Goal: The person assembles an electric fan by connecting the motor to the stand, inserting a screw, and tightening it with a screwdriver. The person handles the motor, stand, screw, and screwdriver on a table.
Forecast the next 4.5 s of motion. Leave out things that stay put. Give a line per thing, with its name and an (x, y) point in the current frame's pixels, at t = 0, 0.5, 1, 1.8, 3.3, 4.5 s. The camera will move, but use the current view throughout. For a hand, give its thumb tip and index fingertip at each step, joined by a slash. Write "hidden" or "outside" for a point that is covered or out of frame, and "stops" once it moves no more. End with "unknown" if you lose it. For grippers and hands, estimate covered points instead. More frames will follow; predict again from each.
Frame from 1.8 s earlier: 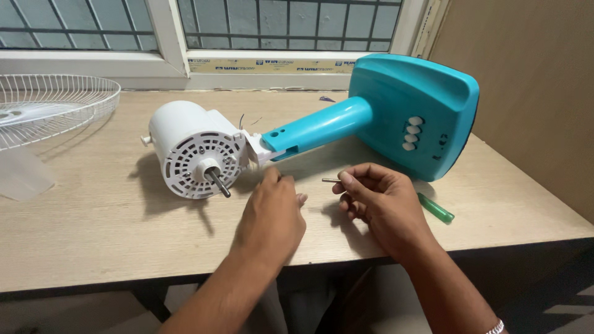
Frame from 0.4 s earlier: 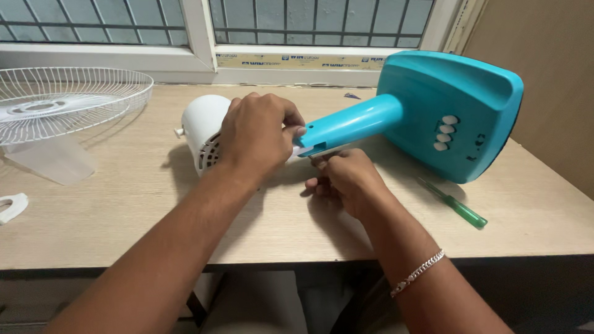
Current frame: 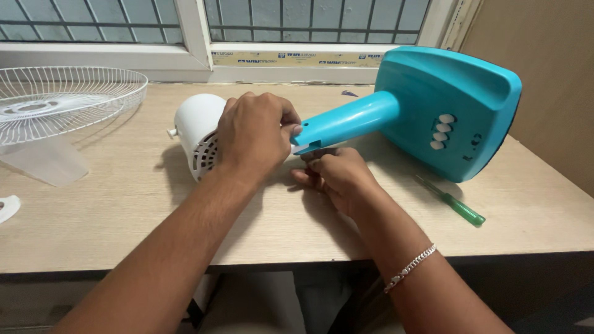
white fan motor: (202, 135) (199, 136) (198, 135) (198, 136) (244, 151) (244, 151)
left hand: (300, 128)/(297, 127) (298, 129)/(295, 130) (296, 129)/(292, 129) (296, 129)/(292, 128) outside/(345, 17) (296, 119)/(290, 116)
right hand: (315, 161)/(305, 160) (292, 164)/(293, 161) (307, 158)/(303, 149) (332, 140)/(315, 147) (323, 143)/(312, 144) (316, 141)/(307, 143)

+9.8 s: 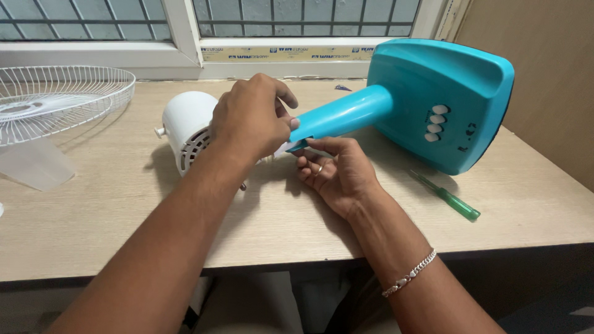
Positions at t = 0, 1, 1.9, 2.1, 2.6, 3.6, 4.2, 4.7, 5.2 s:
white fan motor: (190, 129) (190, 129) (189, 129) (190, 129) (189, 129) (189, 130) (193, 133) (198, 147) (198, 147)
turquoise fan stand with base: (413, 106) (412, 106) (412, 106) (413, 106) (413, 105) (412, 106) (412, 106) (418, 128) (418, 128)
left hand: (295, 127)/(292, 108) (295, 125)/(288, 111) (291, 123)/(285, 111) (289, 121)/(293, 107) (287, 120)/(293, 108) (292, 125)/(286, 124) (313, 119)/(311, 110) (183, 129)/(179, 123) outside
right hand: (311, 140)/(306, 142) (311, 141)/(308, 141) (310, 139)/(308, 140) (311, 139)/(308, 142) (311, 140)/(310, 141) (311, 141)/(305, 142) (311, 139)/(305, 142) (306, 142)/(307, 146) (247, 165)/(263, 174)

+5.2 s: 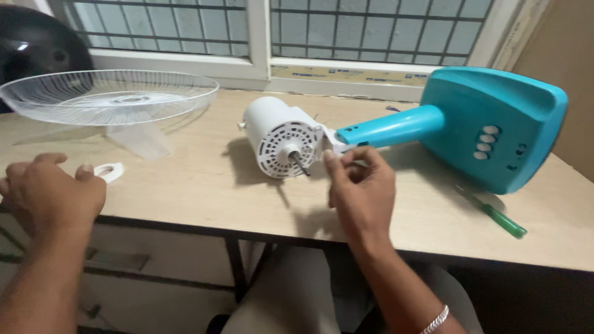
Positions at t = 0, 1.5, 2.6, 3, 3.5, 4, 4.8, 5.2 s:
white wing-knob screw: hidden (373, 106) (357, 122) stops
left hand: (89, 169)/(68, 165) (366, 124)/(353, 120) (347, 135)/(359, 149) stops
right hand: (327, 151)/(337, 160) (381, 104)/(380, 96) (367, 123)/(364, 115) (368, 125)/(364, 118) (361, 122)/(364, 115) (375, 119)/(373, 105) (365, 125)/(372, 105) (373, 120)/(381, 97)

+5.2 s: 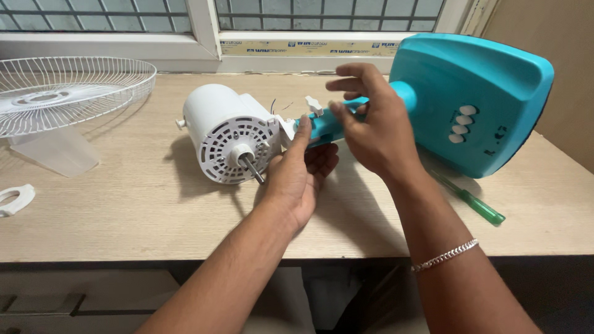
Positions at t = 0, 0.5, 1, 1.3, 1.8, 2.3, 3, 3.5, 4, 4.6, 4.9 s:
right hand: (331, 101)/(339, 71) (312, 111)/(321, 74) (313, 110)/(326, 86) (323, 101)/(330, 88) (314, 117)/(328, 76) (326, 108)/(342, 83) (309, 113)/(329, 82) (305, 114)/(325, 81) (309, 104)/(325, 84) (323, 111)/(307, 97) (305, 109)/(314, 82)

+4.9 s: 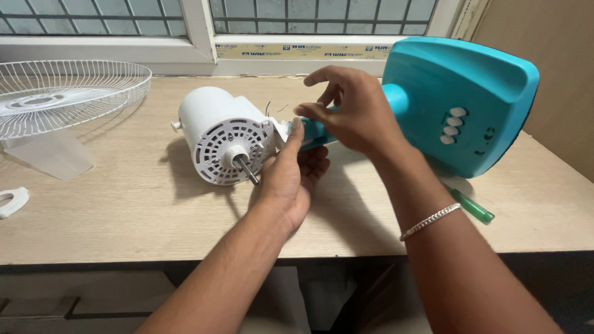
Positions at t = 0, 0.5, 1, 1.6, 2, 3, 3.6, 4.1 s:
left hand: (298, 124)/(312, 137) (298, 124)/(312, 135) (298, 125)/(310, 134) (295, 126)/(311, 137) (294, 124)/(309, 138) (289, 126)/(306, 136) stops
right hand: (299, 110)/(308, 83) (304, 112)/(295, 86) (303, 115)/(310, 67) (292, 101)/(312, 79) (318, 114)/(294, 89) (293, 112)/(299, 86) (297, 122)/(293, 99) (286, 115)/(306, 106)

